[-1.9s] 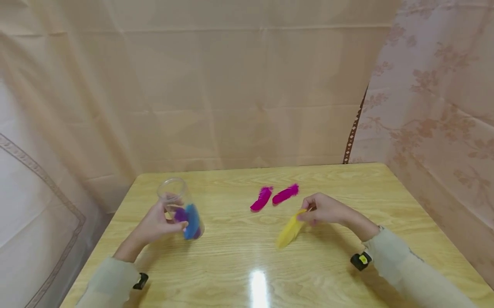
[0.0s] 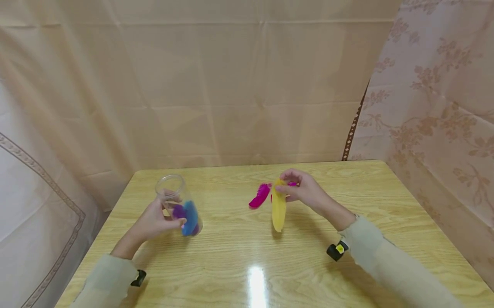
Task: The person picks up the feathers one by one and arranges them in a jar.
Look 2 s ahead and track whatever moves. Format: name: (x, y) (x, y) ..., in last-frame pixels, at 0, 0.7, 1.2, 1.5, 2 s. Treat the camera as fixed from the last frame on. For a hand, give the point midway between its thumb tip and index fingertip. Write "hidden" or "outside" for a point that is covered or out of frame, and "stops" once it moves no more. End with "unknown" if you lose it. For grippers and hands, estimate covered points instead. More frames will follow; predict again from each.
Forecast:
yellow feather: (279, 205) (260, 196) (250, 190) (246, 187) (238, 186)
right hand: (278, 186) (258, 176) (249, 172) (245, 169) (236, 169)

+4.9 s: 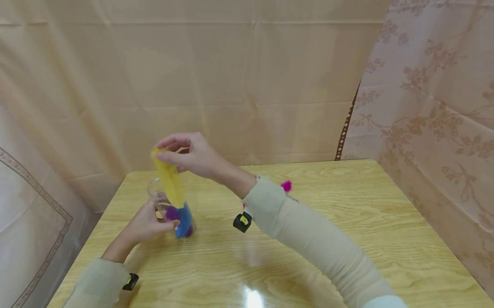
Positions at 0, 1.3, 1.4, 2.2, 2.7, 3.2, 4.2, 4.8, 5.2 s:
yellow feather: (169, 178) (163, 175) (164, 178) (161, 181) (167, 189) (167, 191) (164, 195) (179, 214) (179, 214)
right hand: (158, 154) (156, 152) (156, 155) (152, 161) (156, 167) stops

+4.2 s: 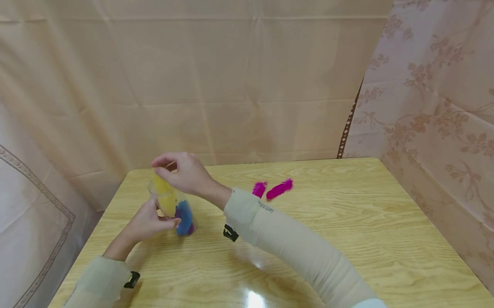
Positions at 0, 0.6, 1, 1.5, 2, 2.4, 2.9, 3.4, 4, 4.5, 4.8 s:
yellow feather: (165, 193) (180, 213) stops
right hand: (154, 169) (155, 170) (156, 169) (173, 164) (208, 162) (240, 164) (269, 174) (291, 184) (288, 187) stops

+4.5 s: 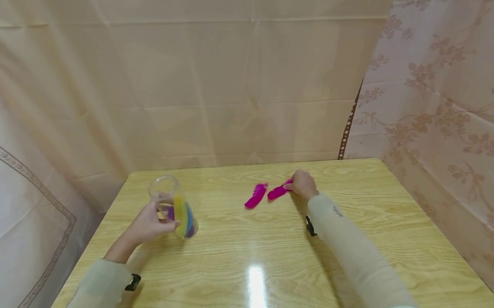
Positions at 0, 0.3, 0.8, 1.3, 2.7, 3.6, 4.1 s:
magenta feather: (280, 191) (281, 191) (283, 191) (285, 193) (246, 176) (221, 175) (209, 177)
right hand: (288, 186) (288, 187) (288, 187) (287, 182) (244, 160) (218, 158) (206, 159)

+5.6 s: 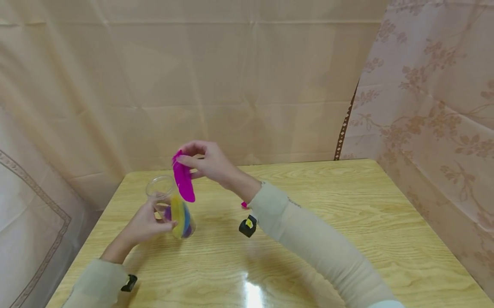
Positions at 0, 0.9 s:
magenta feather: (183, 177) (170, 174)
right hand: (178, 158) (163, 155)

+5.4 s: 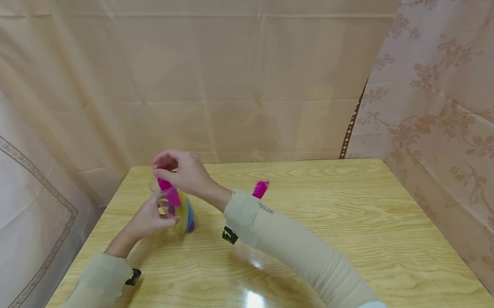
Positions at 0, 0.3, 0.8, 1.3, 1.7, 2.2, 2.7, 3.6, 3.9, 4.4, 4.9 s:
magenta feather: (168, 188) (177, 215) stops
right hand: (155, 169) (156, 169) (157, 169) (187, 149) (223, 149) (254, 160) (263, 178) (261, 187) stops

